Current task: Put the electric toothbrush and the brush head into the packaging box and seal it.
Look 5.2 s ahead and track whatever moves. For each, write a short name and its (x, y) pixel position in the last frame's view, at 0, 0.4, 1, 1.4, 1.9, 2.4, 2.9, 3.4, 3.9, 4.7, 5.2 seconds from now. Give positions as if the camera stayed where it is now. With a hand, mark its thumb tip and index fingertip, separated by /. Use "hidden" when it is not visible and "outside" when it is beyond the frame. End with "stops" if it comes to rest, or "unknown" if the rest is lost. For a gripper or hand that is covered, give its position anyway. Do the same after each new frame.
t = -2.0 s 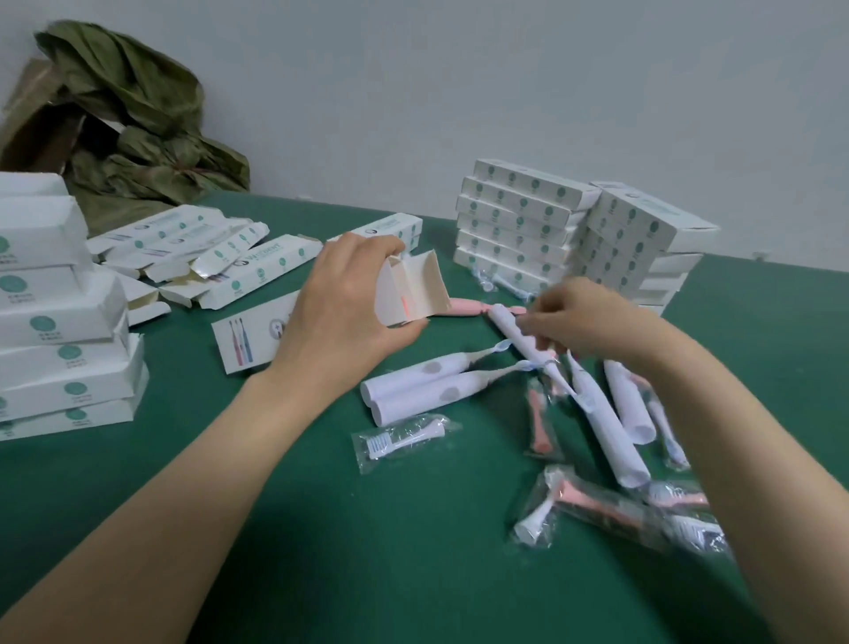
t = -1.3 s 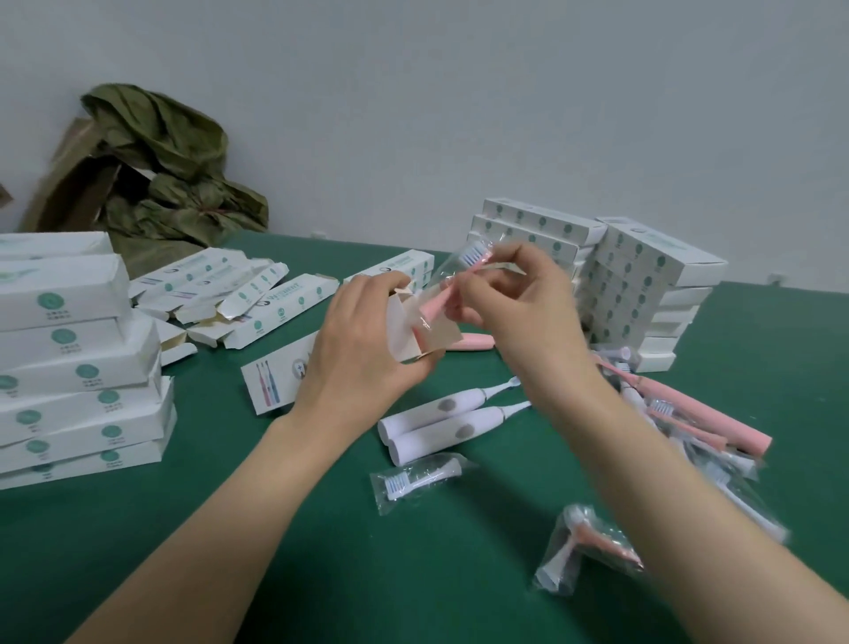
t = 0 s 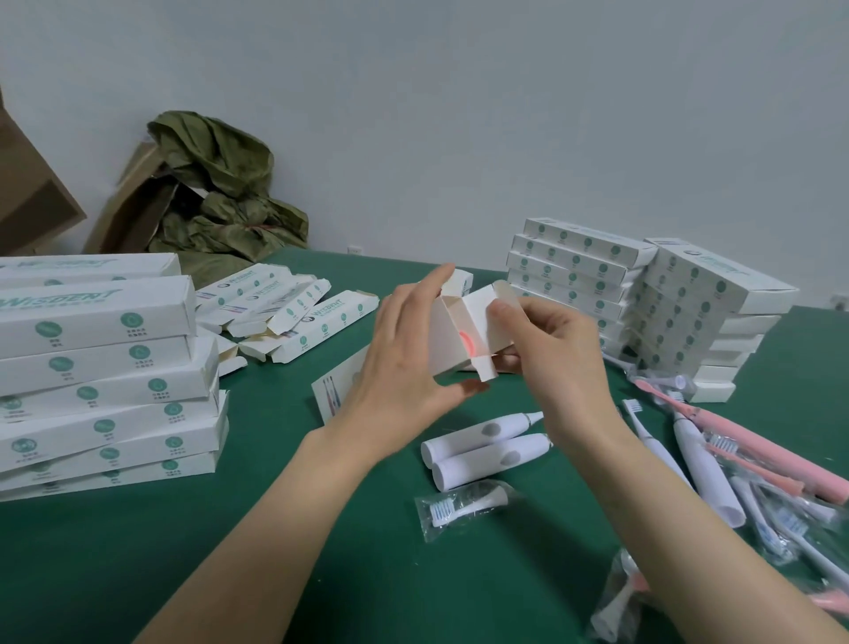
white toothbrush box: (405, 356) (396, 350) (427, 349) (432, 348) (458, 247) (429, 257) (435, 257) (430, 268) stops
white toothbrush box: (300, 305) (300, 305) (300, 305) (300, 305) (300, 305) (300, 305) (300, 305) (303, 293) (310, 287) (514, 327) (405, 278)
left hand: (489, 380)/(455, 266) (457, 322)/(446, 299) (465, 361)/(437, 305) (475, 357)/(447, 300) (448, 292)/(406, 274) (443, 282)/(420, 273) (454, 260)/(425, 251) (309, 328)/(289, 309) (301, 320)/(297, 295) (459, 382)/(447, 279) (437, 304)/(368, 240)
right hand: (498, 309)/(479, 330) (443, 312)/(413, 285) (482, 324)/(471, 281) (470, 331)/(476, 285) (504, 395)/(505, 414) (479, 387)/(476, 399) (481, 387)/(477, 397) (483, 388)/(477, 403) (488, 393)/(487, 411) (508, 321)/(495, 319) (469, 318)/(460, 383)

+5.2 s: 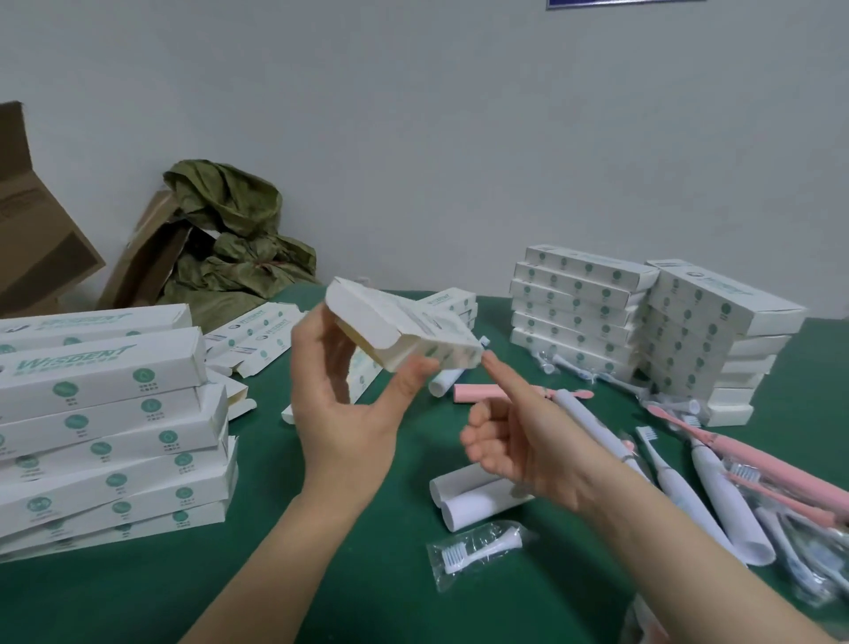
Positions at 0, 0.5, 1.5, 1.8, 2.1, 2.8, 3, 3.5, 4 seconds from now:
white toothbrush box: (405, 327) (427, 374) (405, 392) (402, 378) (355, 334) (368, 379) (377, 378) (415, 397) (368, 403)
left hand: (437, 350)/(367, 292) (474, 384)/(429, 324) (474, 398)/(441, 322) (454, 395)/(424, 314) (368, 320)/(315, 260) (471, 402)/(471, 337) (463, 391)/(472, 371) (485, 414)/(476, 367) (444, 405)/(433, 356)
right hand: (473, 355)/(466, 422) (465, 348)/(448, 287) (474, 369)/(468, 310) (439, 374)/(417, 313) (463, 371)/(454, 387) (468, 362)/(476, 376) (482, 358)/(459, 368) (478, 368)/(458, 377) (514, 477)/(500, 462)

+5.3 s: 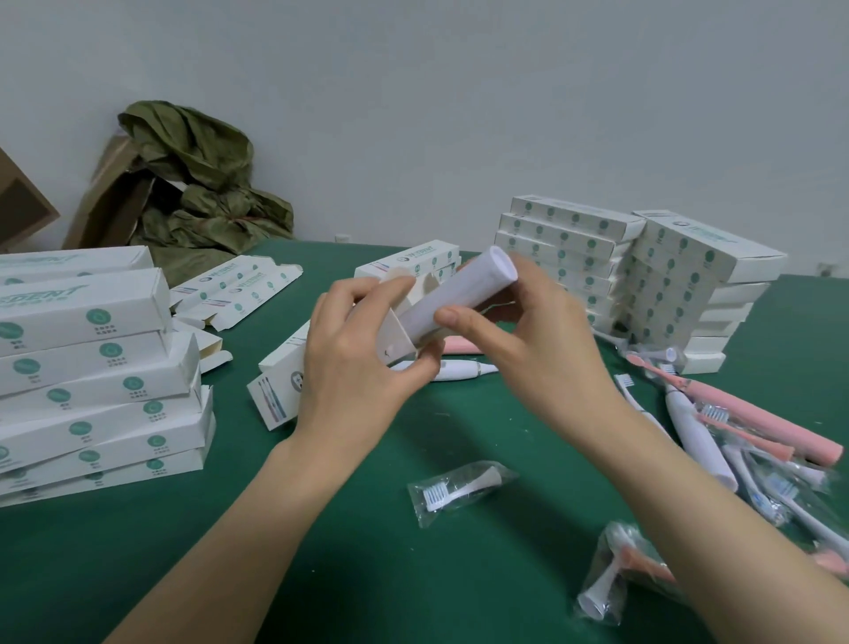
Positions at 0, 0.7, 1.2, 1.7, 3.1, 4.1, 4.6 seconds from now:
white toothbrush box: (338, 356) (321, 366) (335, 361) (347, 364) (352, 368) stops
white electric toothbrush: (448, 301) (398, 347) hidden hidden (434, 366) hidden hidden
wrapped white brush head: (460, 489) (460, 489) (468, 307) (463, 310) hidden hidden hidden
wrapped white brush head: (605, 578) (605, 578) (605, 578) (605, 578) (610, 589) (462, 317) (462, 319)
left hand: (430, 338)/(406, 282) (415, 348)/(395, 290) (430, 353)/(412, 298) (446, 367)/(425, 298) (442, 359)/(410, 282) (455, 367)/(422, 289) (465, 380)/(431, 300)
right hand: (429, 311)/(457, 286) (439, 463)/(431, 443) (474, 292)/(492, 292) (454, 316)/(467, 308) (604, 587)/(557, 549) (474, 322)/(472, 319) (445, 330)/(437, 302)

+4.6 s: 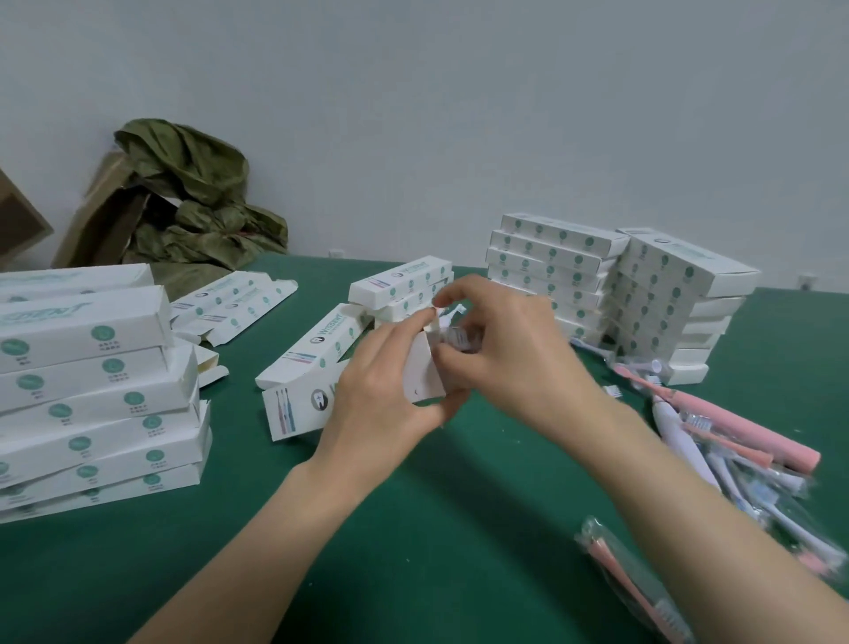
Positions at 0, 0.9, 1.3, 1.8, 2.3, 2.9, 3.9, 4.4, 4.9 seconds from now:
white toothbrush box: (348, 385) (362, 372) (369, 367) (390, 359) (406, 366) (429, 360) (413, 248) (400, 259) (400, 259)
white toothbrush box: (313, 345) (313, 345) (313, 345) (313, 345) (313, 345) (313, 345) (331, 335) (337, 331) (309, 316)
left hand: (458, 391)/(426, 313) (453, 362)/(407, 285) (458, 362)/(417, 293) (438, 396)/(404, 302) (461, 391)/(432, 324) (428, 410)/(385, 349) (422, 273)/(395, 260) (336, 349)/(301, 331) (346, 322)/(291, 249)
right hand: (439, 342)/(431, 315) (446, 314)/(453, 292) (446, 298)/(458, 351) (468, 314)/(452, 281) (501, 306)/(477, 271) (514, 309)/(485, 321) (465, 402)/(460, 405) (469, 407)/(461, 411) (473, 402)/(465, 403)

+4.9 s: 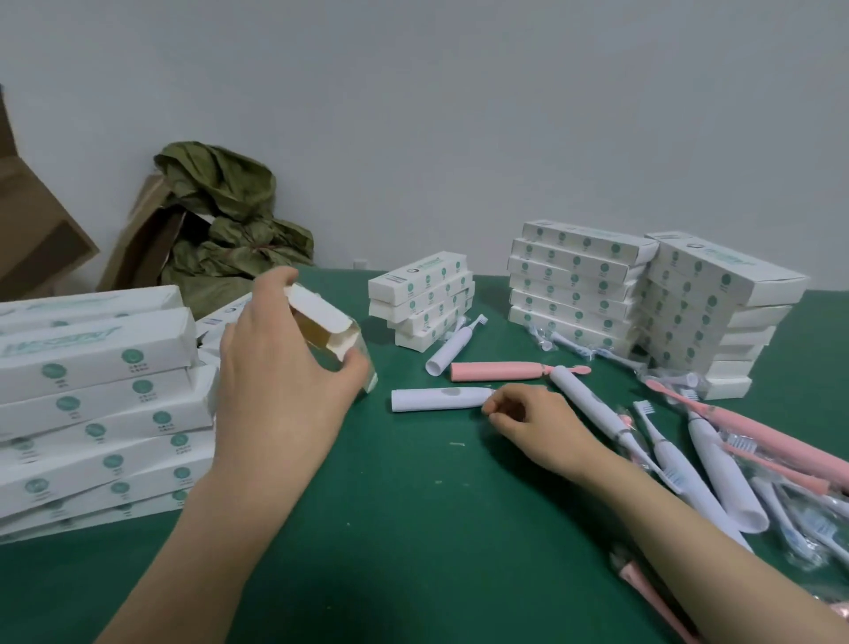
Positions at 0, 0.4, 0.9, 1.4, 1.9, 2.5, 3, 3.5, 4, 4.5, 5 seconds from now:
white toothbrush box: (322, 332) (437, 301) (439, 333) (412, 331) (445, 329) (385, 382) (354, 405) (342, 412) (342, 385) (319, 388) (342, 387)
white electric toothbrush: (600, 413) (600, 413) (600, 413) (600, 413) (600, 413) (600, 413) (600, 413) (600, 413) (571, 400) (535, 299) (489, 300)
left hand: (360, 337)/(304, 266) (472, 317)/(451, 282) (482, 355)/(449, 287) (460, 345)/(427, 281) (384, 314)/(336, 301) (472, 350)/(476, 362) (463, 376)/(463, 345) (454, 415)/(456, 352) (435, 379)/(409, 303) (408, 392)/(386, 313) (433, 381)/(403, 301)
right hand: (493, 414)/(484, 415) (501, 263)/(464, 242) (496, 301)/(473, 260) (453, 318)/(431, 264) (527, 327)/(517, 339) (497, 328)/(471, 347) (474, 358)/(463, 381) (462, 375)/(448, 396) (570, 404)/(596, 404) (548, 280)/(548, 285) (483, 311)/(503, 293)

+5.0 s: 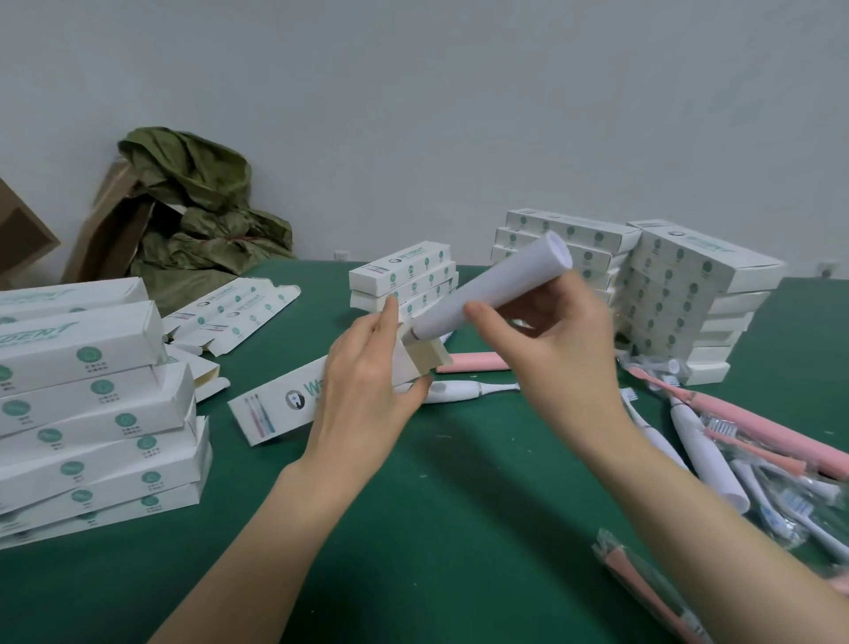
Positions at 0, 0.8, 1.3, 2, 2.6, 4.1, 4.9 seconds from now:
white toothbrush box: (325, 388) (336, 377) (340, 376) (337, 372) (340, 371) (319, 371) (319, 374)
white electric toothbrush: (478, 295) (418, 353) hidden hidden hidden hidden hidden
wrapped white brush head: (555, 334) (555, 334) (555, 334) (505, 273) (440, 332) hidden hidden
wrapped white brush head: (524, 328) (524, 328) (524, 328) (524, 328) hidden (519, 302) (421, 303)
left hand: (420, 379)/(387, 297) (414, 370)/(388, 284) (430, 376)/(406, 296) (421, 377)/(401, 296) (431, 373)/(400, 288) (409, 372)/(386, 289) (418, 361)/(381, 282)
right hand: (471, 306)/(491, 287) (428, 361)/(426, 376) (588, 331)/(571, 313) (515, 284)/(499, 281) (439, 329)/(435, 323) (516, 309)/(522, 300) (417, 295)/(428, 275)

